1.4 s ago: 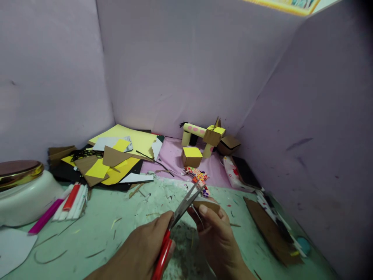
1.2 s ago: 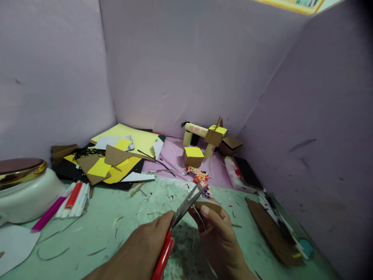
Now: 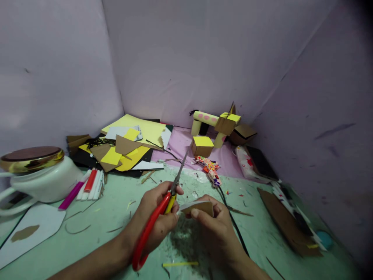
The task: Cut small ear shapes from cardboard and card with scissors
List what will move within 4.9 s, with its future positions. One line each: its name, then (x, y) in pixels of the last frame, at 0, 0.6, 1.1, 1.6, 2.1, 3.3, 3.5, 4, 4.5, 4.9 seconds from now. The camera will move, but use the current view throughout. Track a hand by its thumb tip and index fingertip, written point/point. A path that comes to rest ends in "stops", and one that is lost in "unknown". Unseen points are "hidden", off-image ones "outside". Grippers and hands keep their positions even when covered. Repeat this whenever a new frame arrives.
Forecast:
scissors with red and yellow handles: (170, 196) (158, 188) (179, 202) (181, 205) hidden (161, 192) (161, 190) stops
small brown cardboard piece backed with white card: (198, 208) (211, 193) (221, 193) (216, 197) (215, 195) (194, 201) stops
left hand: (180, 218)/(181, 196) (166, 188)/(167, 178) (172, 218)/(186, 197) (174, 217)/(187, 201) unknown
right hand: (191, 212)/(195, 216) (207, 194)/(207, 192) (216, 193)/(217, 190) (210, 198)/(211, 198) (210, 195)/(211, 192) (194, 203)/(191, 202) (195, 202)/(192, 203) (197, 201)/(191, 205) stops

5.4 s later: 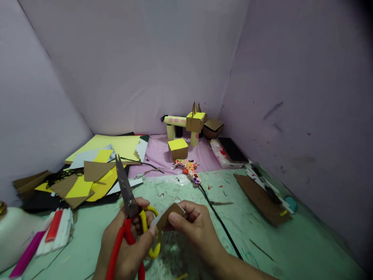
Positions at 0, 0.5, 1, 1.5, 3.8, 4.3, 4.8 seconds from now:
scissors with red and yellow handles: (131, 215) (134, 217) (146, 220) (156, 223) (155, 225) (154, 228) (143, 216)
small brown cardboard piece backed with white card: (170, 215) (171, 213) (185, 194) (190, 195) (192, 199) (188, 196) (184, 196)
right hand: (168, 216)/(167, 219) (164, 223)/(170, 219) (179, 198)/(181, 193) (181, 201)/(183, 197) (179, 207)/(182, 204) (179, 201)/(182, 198) (178, 200)/(181, 196)

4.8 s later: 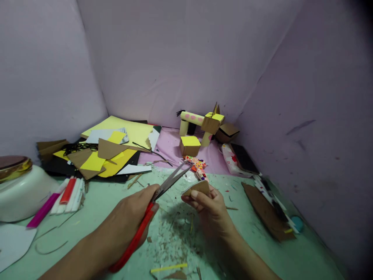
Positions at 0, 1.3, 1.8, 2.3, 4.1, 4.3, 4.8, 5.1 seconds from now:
scissors with red and yellow handles: (154, 200) (161, 212) (163, 212) (162, 211) hidden (139, 188) (131, 192) (131, 192)
small brown cardboard piece backed with white card: (198, 190) (200, 201) (201, 200) (201, 198) (195, 193) (193, 191) (182, 206) (181, 206)
left hand: (155, 203)/(163, 199) (149, 222)/(168, 204) stops
right hand: (192, 192)/(193, 190) (187, 208)/(186, 205) (187, 206)/(190, 206) (185, 205)/(187, 203) (188, 197)/(190, 196) (188, 196)/(190, 191) (175, 213)/(178, 209) (172, 216)/(178, 212)

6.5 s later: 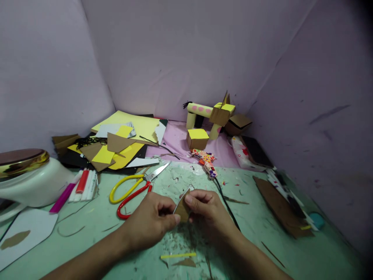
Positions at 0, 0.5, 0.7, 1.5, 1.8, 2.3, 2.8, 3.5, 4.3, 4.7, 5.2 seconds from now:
small brown cardboard piece backed with white card: (183, 207) (183, 205) (184, 200) (182, 198) (182, 198) (182, 198) (184, 199) (183, 198) (182, 198) (184, 200) (185, 201)
left hand: (179, 218)/(168, 225) (178, 215)/(168, 223) (176, 219)/(177, 220) (179, 200)/(170, 217) (179, 203)/(171, 217) (179, 204)/(173, 215) (177, 197)/(173, 218) (180, 206)/(173, 214) (178, 204)/(172, 214) (179, 207)/(173, 218) (178, 211)/(183, 219)
right hand: (183, 197)/(182, 206) (183, 195)/(185, 205) (187, 190)/(190, 200) (184, 191)/(183, 201) (183, 192)/(183, 202) (183, 192)/(183, 202) (181, 199)/(184, 204) (184, 194)/(187, 206) (181, 209)/(180, 206) (181, 198)/(183, 205) (183, 194)/(183, 201)

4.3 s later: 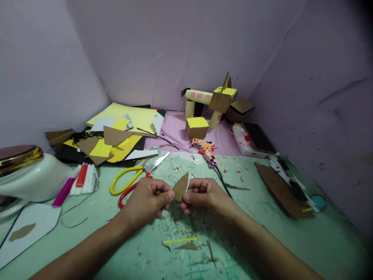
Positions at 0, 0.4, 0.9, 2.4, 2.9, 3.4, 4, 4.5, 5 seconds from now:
small brown cardboard piece backed with white card: (181, 187) (184, 189) (184, 189) (183, 189) (184, 193) (180, 198) (187, 186) stops
left hand: (178, 194)/(172, 203) (178, 196)/(173, 206) (178, 200)/(183, 208) (174, 197)/(170, 214) (175, 204)/(173, 209) (177, 199)/(174, 200) (177, 194)/(173, 198) (177, 194)/(174, 199) (177, 191)/(175, 196)
right hand: (180, 198)/(180, 195) (180, 187)/(183, 194) (182, 184)/(182, 190) (180, 189)/(183, 200) (175, 198)/(184, 209) unknown

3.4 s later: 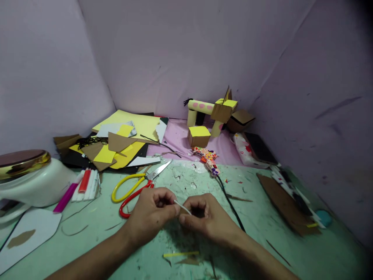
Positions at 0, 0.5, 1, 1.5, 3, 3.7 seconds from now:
scissors with red and yellow handles: (140, 183) (140, 183) (140, 183) (140, 183) (167, 197) (172, 198)
small brown cardboard piece backed with white card: (183, 208) (190, 195) (191, 195) (191, 193) (218, 180) (212, 186)
left hand: (179, 209)/(176, 210) (179, 204)/(176, 208) (179, 204)/(176, 209) (180, 201)/(178, 206) (166, 209)/(176, 184) (161, 220)/(178, 186)

